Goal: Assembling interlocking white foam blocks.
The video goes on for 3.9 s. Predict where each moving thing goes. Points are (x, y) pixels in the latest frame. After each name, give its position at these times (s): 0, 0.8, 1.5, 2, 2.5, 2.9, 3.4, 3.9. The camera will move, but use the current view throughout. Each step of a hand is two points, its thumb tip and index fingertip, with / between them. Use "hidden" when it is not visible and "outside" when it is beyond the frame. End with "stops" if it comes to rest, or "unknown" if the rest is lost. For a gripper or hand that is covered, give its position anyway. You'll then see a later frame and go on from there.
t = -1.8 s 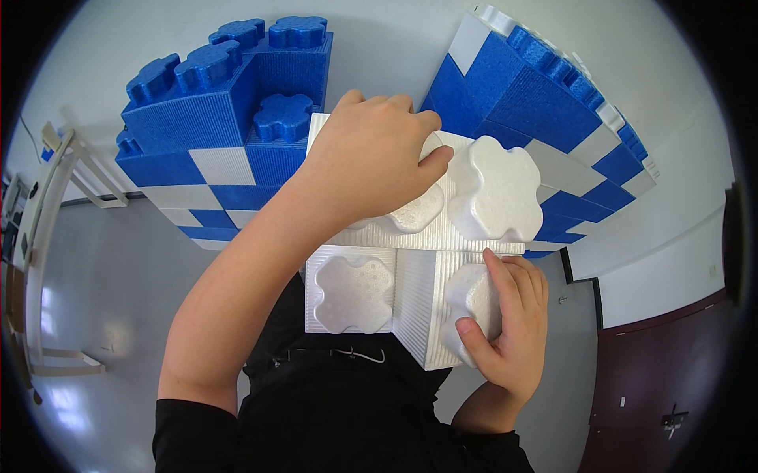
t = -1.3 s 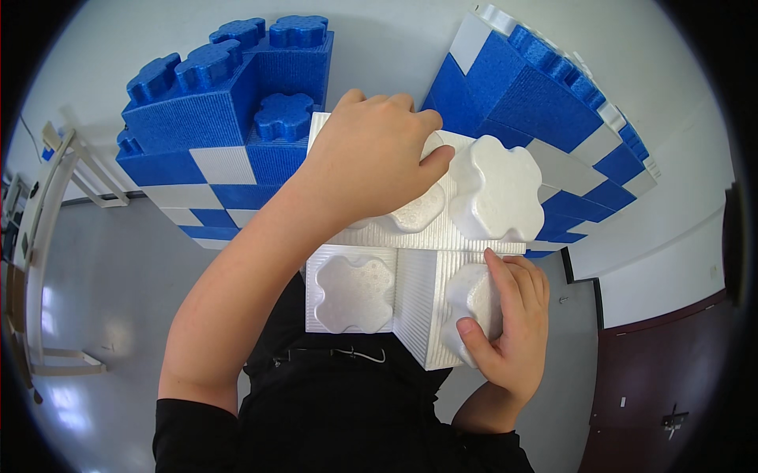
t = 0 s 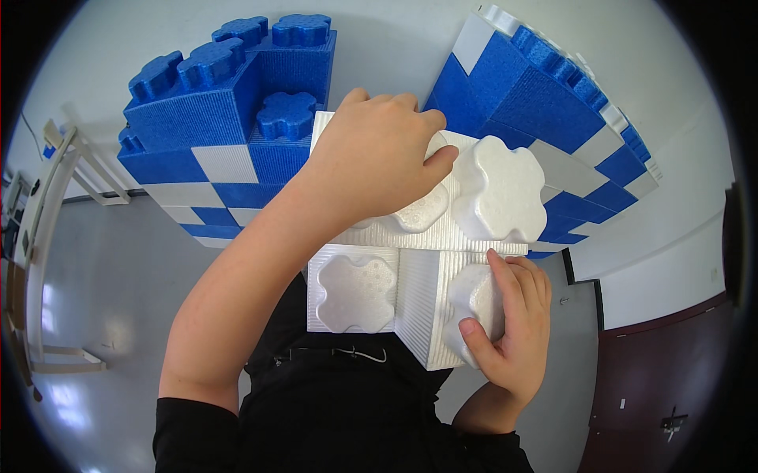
small white single-stud foam block: (452, 307) (452, 307) (460, 307) (449, 357) (369, 328) (349, 321) (353, 313) (370, 309)
right hand: (458, 323)/(493, 259) (459, 340)/(488, 261) (488, 344)/(482, 271) (497, 391)/(544, 300) (415, 368)/(347, 275) (381, 359)/(317, 259) (376, 351)/(346, 245) (470, 287)/(463, 285)

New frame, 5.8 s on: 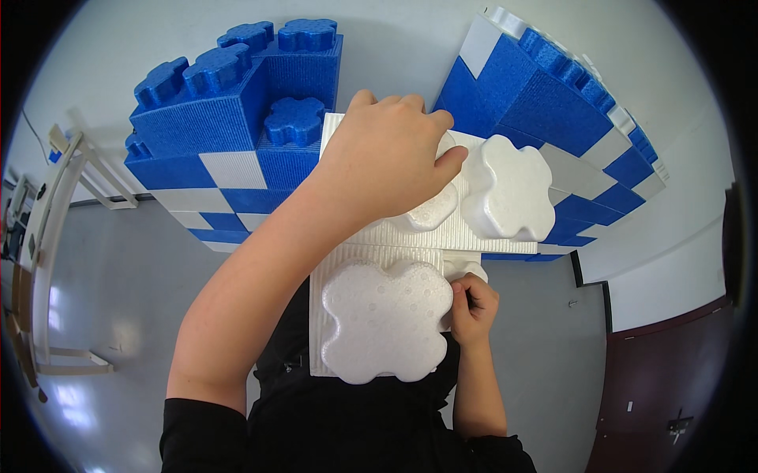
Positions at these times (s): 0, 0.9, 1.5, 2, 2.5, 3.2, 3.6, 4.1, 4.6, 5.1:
small white single-stud foam block: (381, 317) (381, 317) (381, 317) (381, 317) (375, 323) (438, 357) (486, 322) (474, 316) stops
left hand: (445, 153)/(432, 131) (445, 152)/(431, 131) (445, 153)/(432, 131) (445, 156)/(430, 133) (463, 169)/(441, 144) (449, 160)/(425, 129) (449, 158)/(429, 128) (449, 158)/(430, 127) (444, 153)/(428, 125) (442, 150)/(429, 129)

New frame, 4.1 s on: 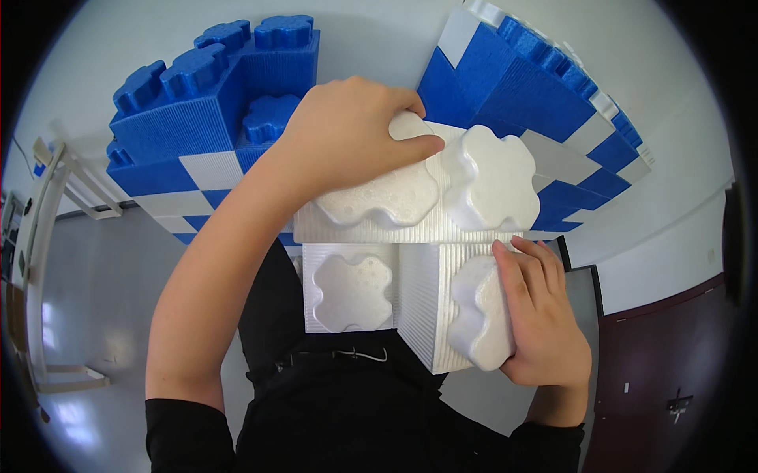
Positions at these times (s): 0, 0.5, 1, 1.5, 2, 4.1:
left hand: (429, 147)/(408, 117) (423, 142)/(405, 115) (421, 139)/(407, 119) (413, 135)/(398, 121) (411, 122)/(401, 116) (405, 119)/(400, 115)
right hand: (492, 337)/(496, 248) (486, 337)/(490, 246) (552, 313)/(545, 331) stops

